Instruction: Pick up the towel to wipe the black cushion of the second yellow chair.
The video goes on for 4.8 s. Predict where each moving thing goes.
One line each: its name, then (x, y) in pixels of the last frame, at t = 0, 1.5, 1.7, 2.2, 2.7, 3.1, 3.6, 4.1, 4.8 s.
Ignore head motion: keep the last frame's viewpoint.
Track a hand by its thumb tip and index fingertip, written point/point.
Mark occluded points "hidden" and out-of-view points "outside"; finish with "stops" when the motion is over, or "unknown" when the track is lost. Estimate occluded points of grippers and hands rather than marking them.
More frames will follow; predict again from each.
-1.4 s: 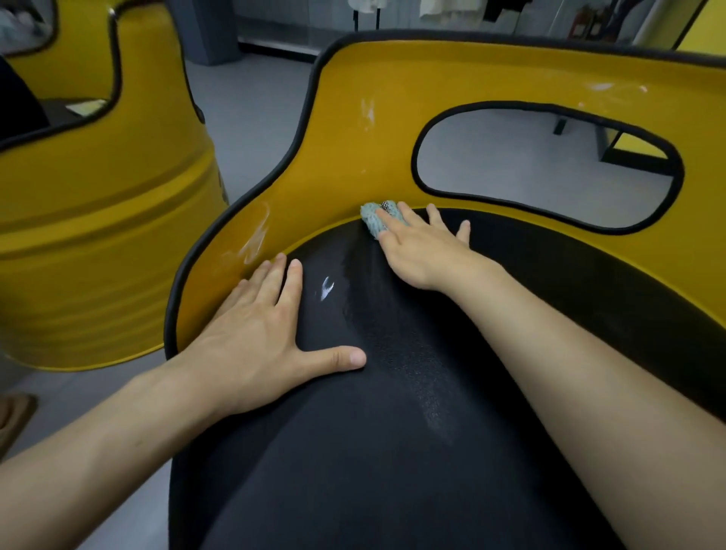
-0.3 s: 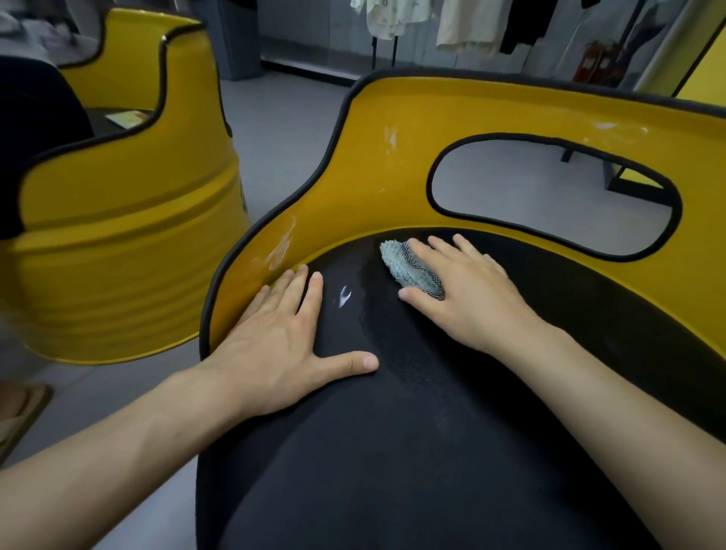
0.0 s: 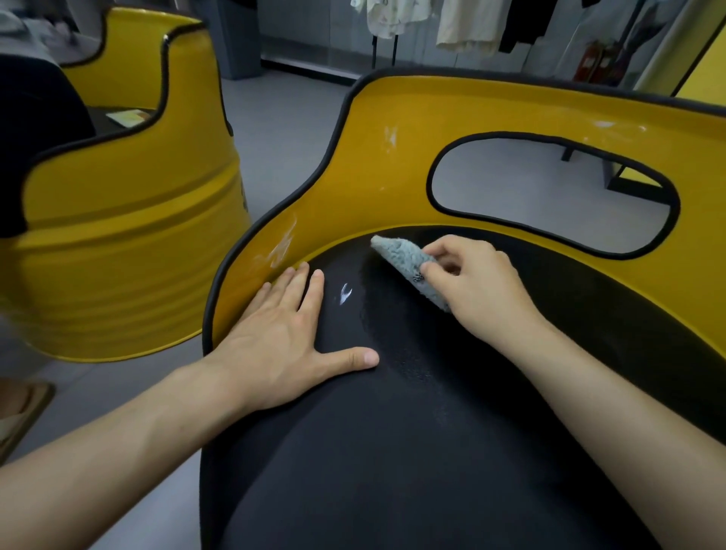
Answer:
light blue towel: (408, 265) (344, 322) (360, 345) (340, 298) (337, 273) (368, 348) (338, 268) (342, 294) (362, 332)
left hand: (376, 355)/(323, 263) (371, 396)/(315, 278) (376, 417)/(317, 288) (375, 410)/(306, 282) (382, 410)/(313, 280) (377, 415)/(310, 280) (377, 405)/(311, 285) (371, 405)/(309, 283) (373, 410)/(308, 283)
right hand: (423, 259)/(416, 255) (347, 358)/(343, 301) (367, 385)/(357, 317) (336, 327)/(345, 273) (330, 292)/(341, 252) (370, 375)/(366, 317) (332, 286)/(343, 250) (335, 312)/(348, 267) (362, 353)/(365, 296)

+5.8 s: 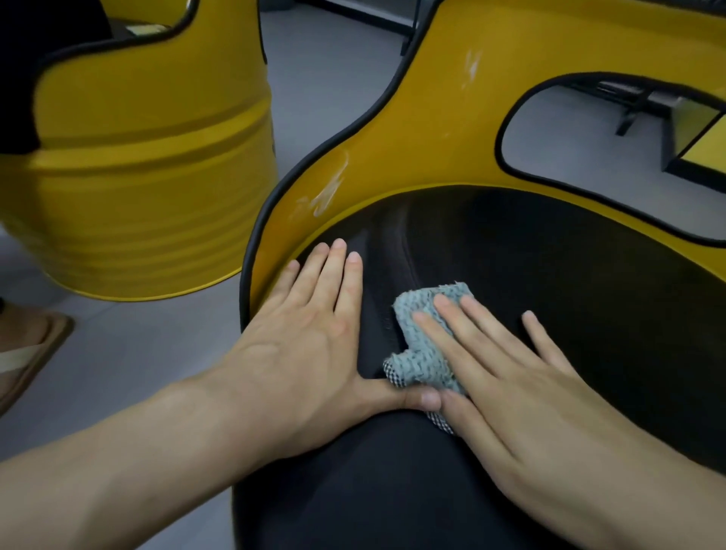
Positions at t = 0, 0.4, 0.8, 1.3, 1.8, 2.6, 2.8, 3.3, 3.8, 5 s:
light blue towel: (424, 335) (403, 195) (388, 265) (560, 232) (435, 218) (373, 269) (452, 223) (550, 213) (479, 250) (520, 221)
left hand: (443, 398)/(359, 238) (446, 398)/(361, 237) (449, 397)/(360, 237) (452, 391)/(359, 237) (441, 391)/(339, 243) (407, 355)/(288, 316) (464, 352)/(364, 223) (473, 369)/(381, 224) (472, 285)/(363, 158) (466, 367)/(394, 235)
right hand: (444, 383)/(419, 300) (404, 204)/(414, 177) (396, 292)/(386, 233) (554, 249)/(564, 219) (458, 241)/(451, 205) (369, 305)/(364, 242) (454, 247)/(458, 207) (549, 236)/(557, 226) (503, 238)/(477, 208) (465, 246)/(452, 228)

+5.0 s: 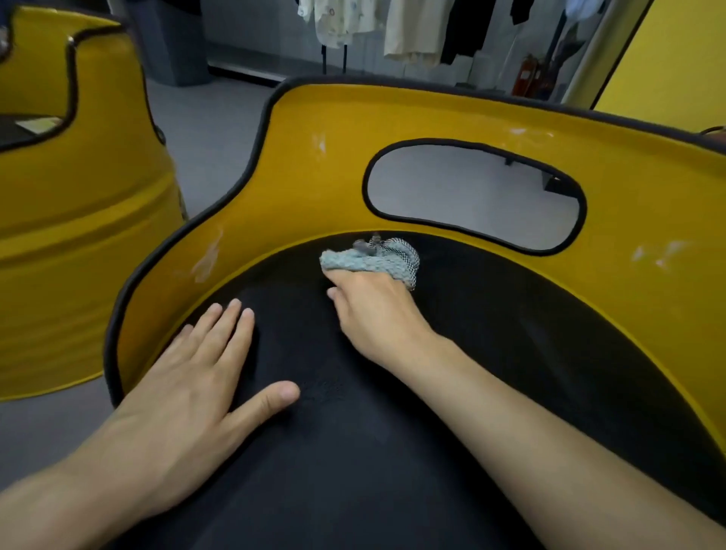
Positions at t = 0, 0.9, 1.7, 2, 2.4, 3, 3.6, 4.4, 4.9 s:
light blue towel: (377, 261) (283, 296) (327, 277) (374, 257) (407, 244) (233, 264) (213, 257) (191, 286) (221, 258)
left hand: (287, 397)/(253, 292) (280, 398)/(232, 285) (283, 401)/(250, 284) (292, 417)/(244, 301) (244, 313)/(204, 214) (215, 337)/(204, 202) (218, 349)/(199, 200) (211, 356)/(200, 204) (214, 355)/(199, 203)
right hand: (334, 289)/(326, 275) (288, 326)/(272, 297) (339, 308)/(316, 279) (401, 273)/(379, 255) (425, 260)/(413, 236) (248, 263)/(252, 236) (199, 276)/(221, 226) (199, 306)/(198, 256) (202, 293)/(222, 238)

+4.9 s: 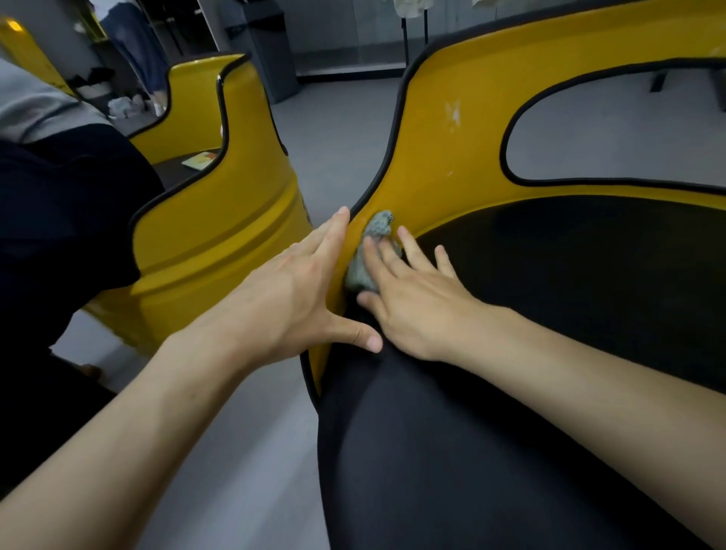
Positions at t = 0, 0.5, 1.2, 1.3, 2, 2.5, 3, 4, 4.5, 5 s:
light blue towel: (370, 252) (367, 261) (361, 261) (361, 260) (349, 265) (371, 251) (372, 242) (343, 274) (367, 220) (386, 198)
left hand: (390, 349)/(351, 200) (392, 346)/(352, 198) (393, 344)/(353, 199) (393, 342)/(352, 198) (395, 342)/(349, 197) (396, 338)/(351, 198) (400, 346)/(352, 199) (368, 366)/(338, 200) (370, 370)/(330, 202) (397, 324)/(358, 185)
right hand: (359, 288)/(367, 232) (390, 282)/(354, 247) (363, 280)/(375, 260) (361, 280)/(376, 248) (330, 291)/(346, 282) (342, 279)/(379, 238) (356, 262)/(380, 232) (324, 300)/(339, 285) (340, 243)/(369, 211) (373, 227)/(392, 187)

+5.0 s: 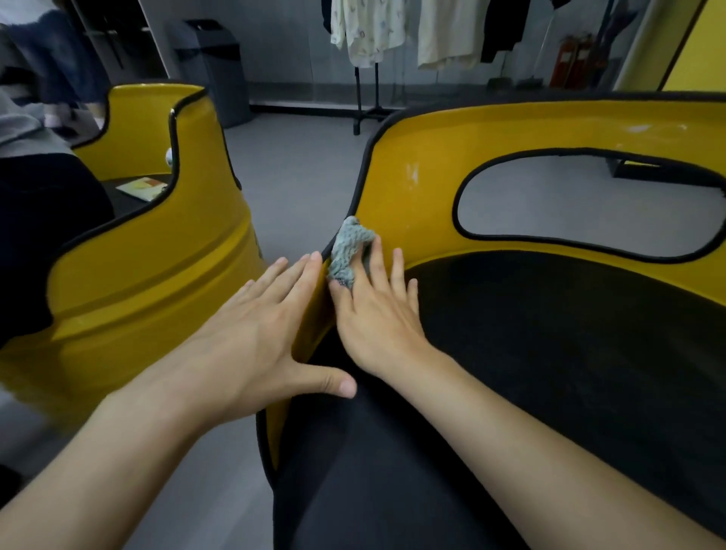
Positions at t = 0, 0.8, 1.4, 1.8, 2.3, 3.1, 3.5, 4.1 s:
light blue towel: (348, 249) (377, 219) (378, 219) (401, 201) (418, 166) (409, 212) (423, 177) (405, 180)
left hand: (366, 392)/(324, 241) (399, 175)/(402, 93) (440, 137)/(454, 87) (431, 139)/(440, 85) (418, 192)/(418, 93) (419, 210)/(416, 93) (421, 213)/(417, 95) (410, 137)/(417, 87)
right hand: (336, 279)/(353, 238) (370, 256)/(392, 201) (382, 242)/(400, 197) (402, 212)/(422, 166) (410, 205)/(437, 152) (398, 243)/(422, 195) (406, 207)/(441, 157) (393, 210)/(424, 157)

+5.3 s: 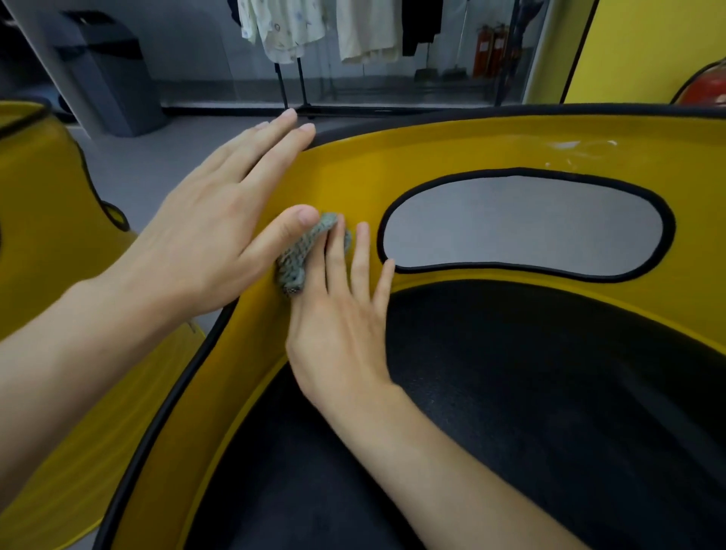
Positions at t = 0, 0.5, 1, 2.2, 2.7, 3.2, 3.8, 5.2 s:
light blue towel: (306, 252) (297, 264) (310, 216) (456, 111) (335, 281) (301, 307) (328, 260) (565, 153)
left hand: (312, 202)/(303, 118) (315, 203)/(303, 118) (316, 209)/(303, 119) (297, 184)/(301, 123) (296, 186)/(298, 124) (294, 183)/(296, 122) (299, 191)/(296, 124) (514, 185)/(561, 60)
right hand: (300, 287)/(330, 217) (295, 293)/(325, 223) (297, 265)/(328, 195) (447, 163)/(490, 97) (318, 330)/(342, 269) (265, 379)/(301, 295) (275, 316)/(330, 253) (521, 215)/(570, 145)

